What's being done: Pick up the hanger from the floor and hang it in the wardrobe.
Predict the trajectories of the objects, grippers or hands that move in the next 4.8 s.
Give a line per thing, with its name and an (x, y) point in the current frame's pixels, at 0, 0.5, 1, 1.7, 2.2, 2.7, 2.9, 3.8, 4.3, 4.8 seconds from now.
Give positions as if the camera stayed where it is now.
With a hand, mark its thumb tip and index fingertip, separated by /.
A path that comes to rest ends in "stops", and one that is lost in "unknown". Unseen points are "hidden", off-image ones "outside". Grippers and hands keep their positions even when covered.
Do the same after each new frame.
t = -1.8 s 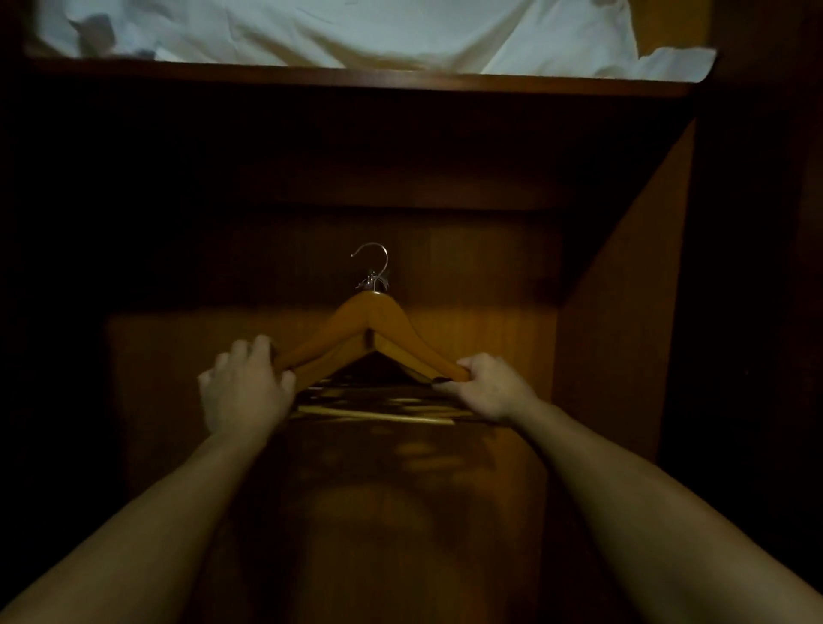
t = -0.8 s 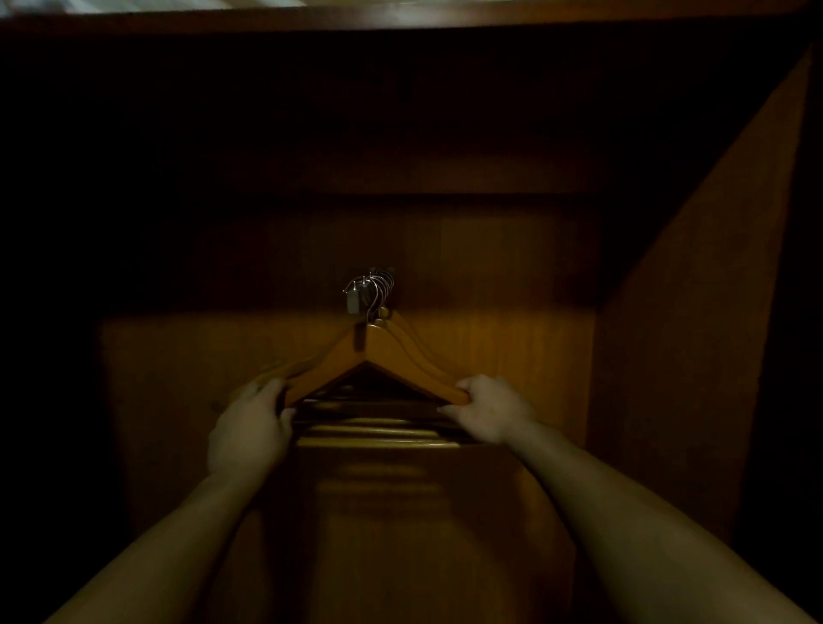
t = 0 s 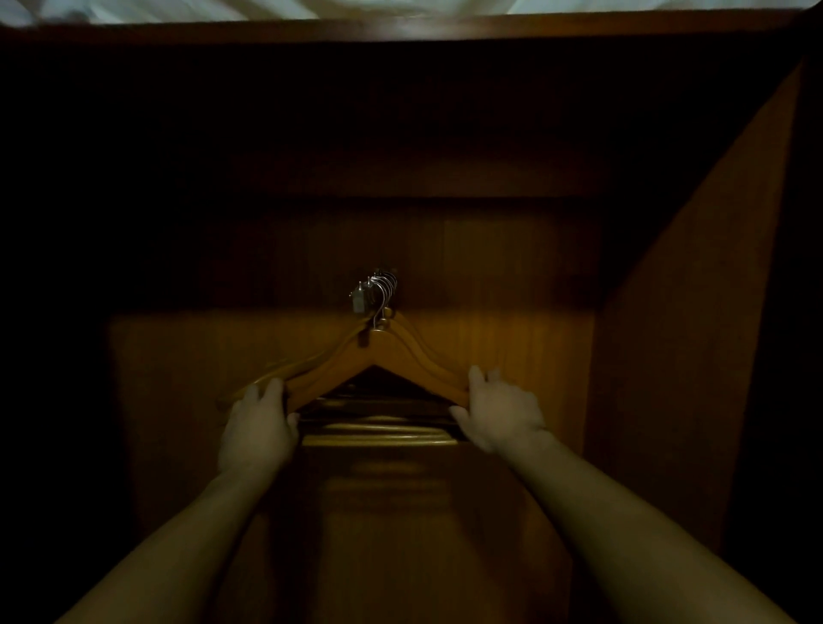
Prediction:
slim wooden hanger: (375, 372) (370, 373) (366, 386) (366, 386) hidden hidden hidden hidden hidden hidden
left hand: (298, 411)/(285, 393) (294, 414)/(270, 391) (228, 461)/(200, 413) outside unknown
right hand: (452, 401)/(471, 378) (440, 406)/(469, 388) (310, 446)/(318, 395) outside unknown

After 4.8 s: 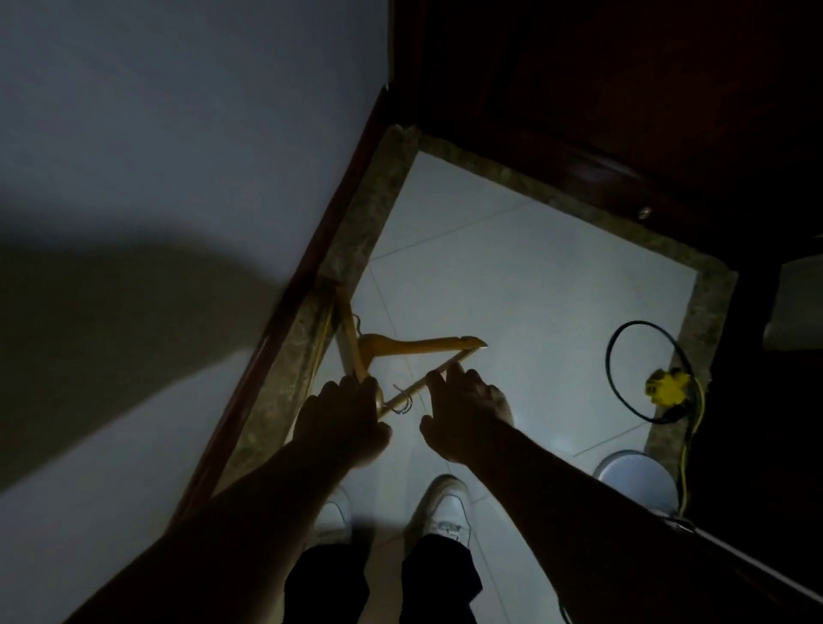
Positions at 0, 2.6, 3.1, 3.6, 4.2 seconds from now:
wide-shouldered wooden hanger: (383, 364) outside hidden hidden hidden
right hand: (424, 410)/(428, 373) outside unknown

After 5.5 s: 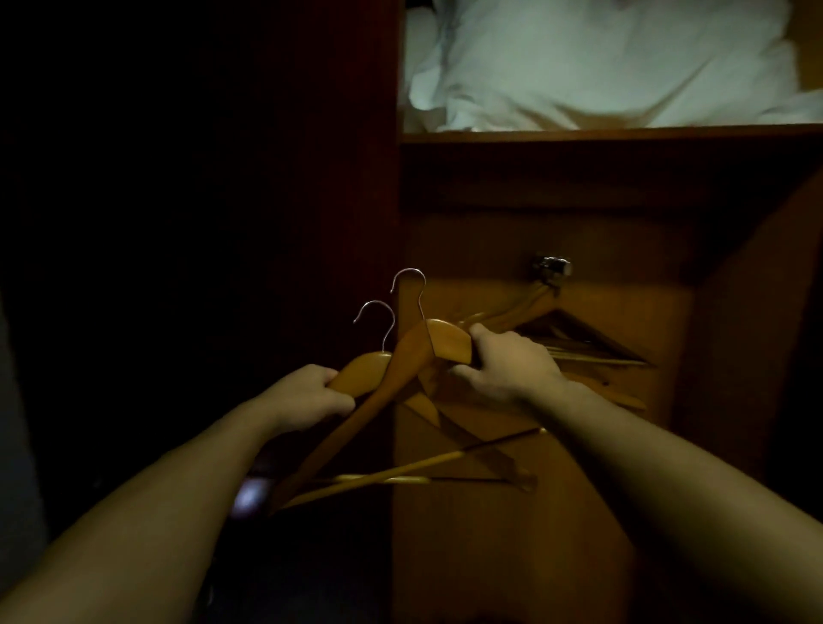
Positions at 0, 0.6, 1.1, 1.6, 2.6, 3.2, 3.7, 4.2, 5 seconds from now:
wide-shouldered wooden hanger: (437, 380) (579, 365) (595, 336) (608, 322) (628, 294) (603, 295) (570, 312) (569, 318) (575, 310)
wide-shouldered wooden hanger: (378, 401) (524, 374) (548, 343) (555, 334) (525, 382) (536, 385) (540, 360) (540, 356) (550, 349)
left hand: (353, 408)/(351, 410) (502, 373)/(500, 371) (524, 349)/(528, 346) (535, 338)/(533, 338) (494, 383)/(506, 375) (508, 380)/(518, 373) (516, 366)/(525, 359) (518, 363)/(525, 354) (528, 355)/(533, 348)
right hand: (445, 365)/(463, 342) (588, 353)/(608, 337) (605, 329)/(622, 317) (618, 313)/(627, 307) (642, 289)/(654, 282) (614, 292)/(629, 286) (582, 313)/(593, 304) (568, 317)/(584, 306) (574, 310)/(591, 305)

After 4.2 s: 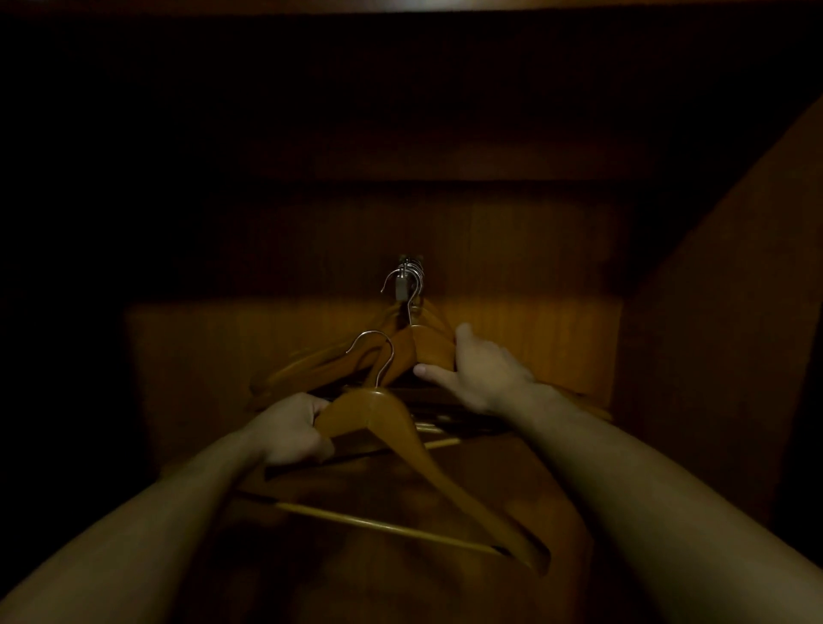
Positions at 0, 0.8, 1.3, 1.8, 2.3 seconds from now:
wide-shouldered wooden hanger: (369, 441) (373, 436) (398, 389) (410, 372) (406, 378)
left hand: (326, 458)/(340, 441) (332, 451)/(342, 436) (363, 406)/(362, 394) (381, 386)/(381, 373) (379, 387)/(377, 373)
right hand: (414, 368)/(451, 342) (398, 370)/(439, 352) (428, 352)/(451, 397) (420, 350)/(451, 360) (419, 371)/(456, 371)

